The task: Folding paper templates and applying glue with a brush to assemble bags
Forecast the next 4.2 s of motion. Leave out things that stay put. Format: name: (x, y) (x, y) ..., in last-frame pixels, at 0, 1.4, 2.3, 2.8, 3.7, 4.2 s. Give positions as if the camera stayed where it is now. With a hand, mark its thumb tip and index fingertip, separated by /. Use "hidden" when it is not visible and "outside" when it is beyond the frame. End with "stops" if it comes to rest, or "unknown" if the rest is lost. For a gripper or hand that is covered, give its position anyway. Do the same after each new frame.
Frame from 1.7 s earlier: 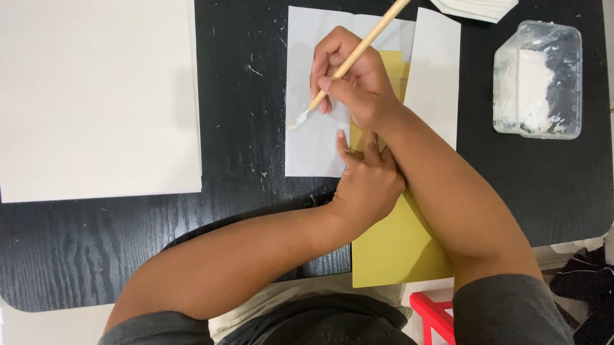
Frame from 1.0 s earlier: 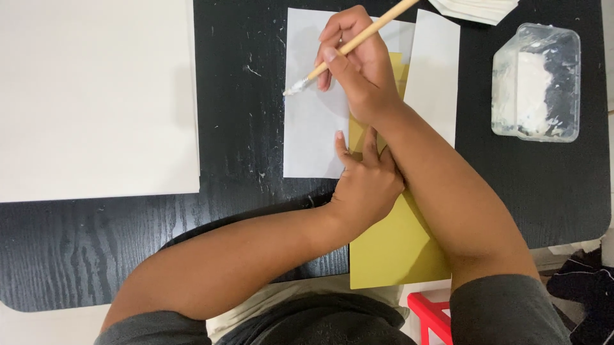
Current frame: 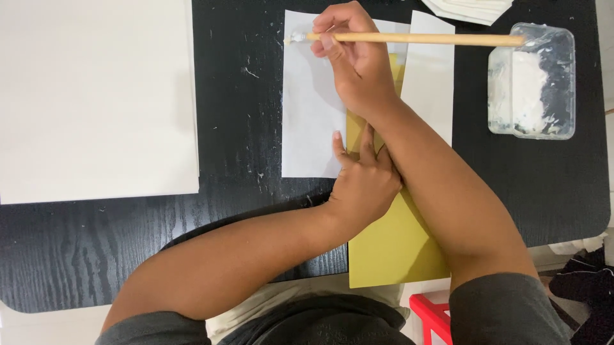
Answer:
wooden glue brush: (398, 38) hidden (603, 69) (600, 71) (607, 69) (602, 67)
left hand: (374, 167)/(387, 145) (405, 178)/(409, 139) stops
right hand: (323, 33)/(317, 29) outside outside (609, 52)/outside outside outside

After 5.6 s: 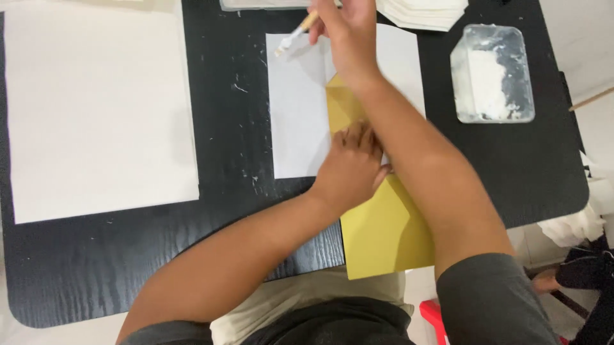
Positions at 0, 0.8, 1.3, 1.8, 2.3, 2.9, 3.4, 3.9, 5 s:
wooden glue brush: (319, 11) (312, 27) (316, 37) (318, 35) (329, 20) (363, 11) (352, 29) (348, 28) (326, 24)
left hand: (391, 167)/(373, 140) (383, 161)/(366, 145) (384, 163)/(365, 149) (384, 165)/(365, 148) (385, 166)/(369, 142) (385, 166)/(366, 147) (385, 165)/(367, 144) (383, 165)/(365, 149) (383, 163)/(365, 152)
right hand: outside (303, 21)/(304, 25) (301, 35)/(309, 40) (297, 41)/(305, 43) (302, 28)/(309, 32) (304, 20)/(302, 21) (301, 25)/(297, 26) (297, 32)/(289, 32) (297, 38)/(296, 27)

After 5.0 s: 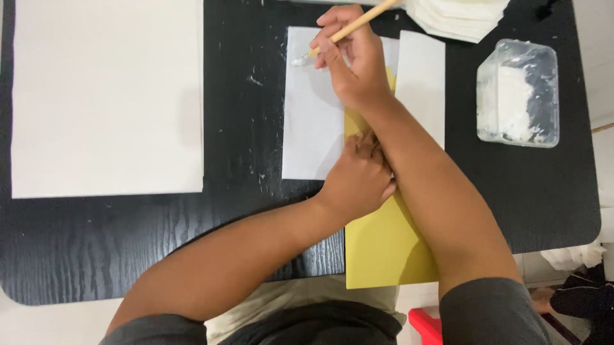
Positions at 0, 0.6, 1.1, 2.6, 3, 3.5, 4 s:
wooden glue brush: (355, 25) (335, 39) (323, 46) (607, 102) (576, 106) (541, 95) (541, 103)
left hand: (395, 175)/(377, 161) (393, 165)/(380, 151) (397, 167)/(390, 140) (400, 176)/(402, 139) stops
right hand: (322, 37)/(322, 25) (309, 49)/(308, 37) (298, 57)/(290, 48) outside (600, 64)/outside (534, 84)/(554, 73) (572, 71)/(570, 73)

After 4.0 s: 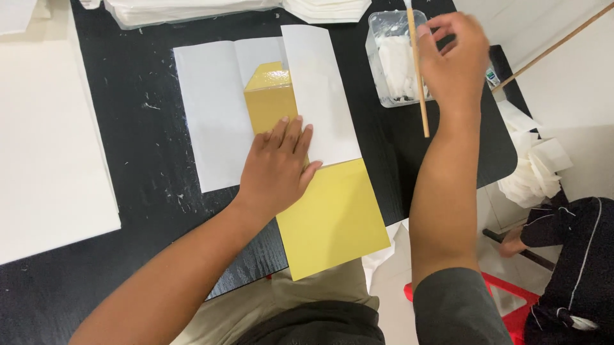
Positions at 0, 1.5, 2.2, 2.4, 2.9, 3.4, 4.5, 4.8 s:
creased white paper sheet: (267, 109) (267, 109) (267, 109) (267, 109) (267, 109) (267, 106) (283, 104) (288, 102)
left hand: (319, 162)/(308, 128) (250, 57)/(218, 36) (239, 41)/(215, 46) (226, 25)/(204, 46) (223, 37)/(214, 43) (198, 32)/(186, 44) (263, 160)/(206, 115) (268, 167)/(234, 126)
right hand: (424, 28)/(424, 31) (302, 94)/(290, 63) (300, 97)/(290, 64) (299, 98)/(289, 64) (297, 97)/(288, 63) stops

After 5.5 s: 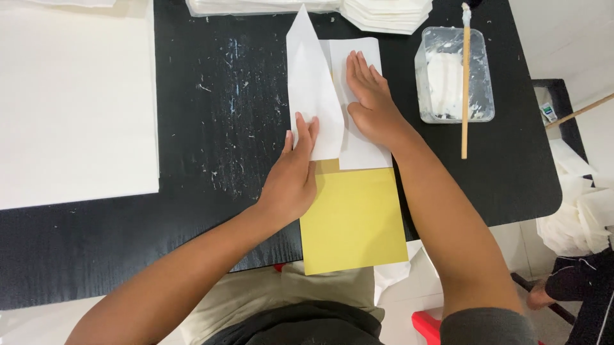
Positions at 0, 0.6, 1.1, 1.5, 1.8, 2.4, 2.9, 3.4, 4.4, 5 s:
creased white paper sheet: (337, 101) (322, 101) (338, 99) (338, 99) (338, 100) (336, 100) stops
left hand: (309, 160)/(300, 117) (288, 148)/(247, 115) (302, 163)/(303, 120) (310, 158)/(309, 119) (309, 157)/(314, 117) (313, 159)/(323, 123) (320, 160)/(330, 127) (324, 164)/(339, 137) (338, 122)/(340, 87) (345, 83)/(336, 46)
right hand: (361, 105)/(348, 56) (357, 105)/(347, 56) (356, 106)/(347, 56) (361, 107)/(346, 57) (364, 105)/(347, 56) (361, 106)/(342, 55) (363, 105)/(344, 55) (358, 104)/(345, 53) (358, 88)/(359, 53) (358, 88)/(359, 55)

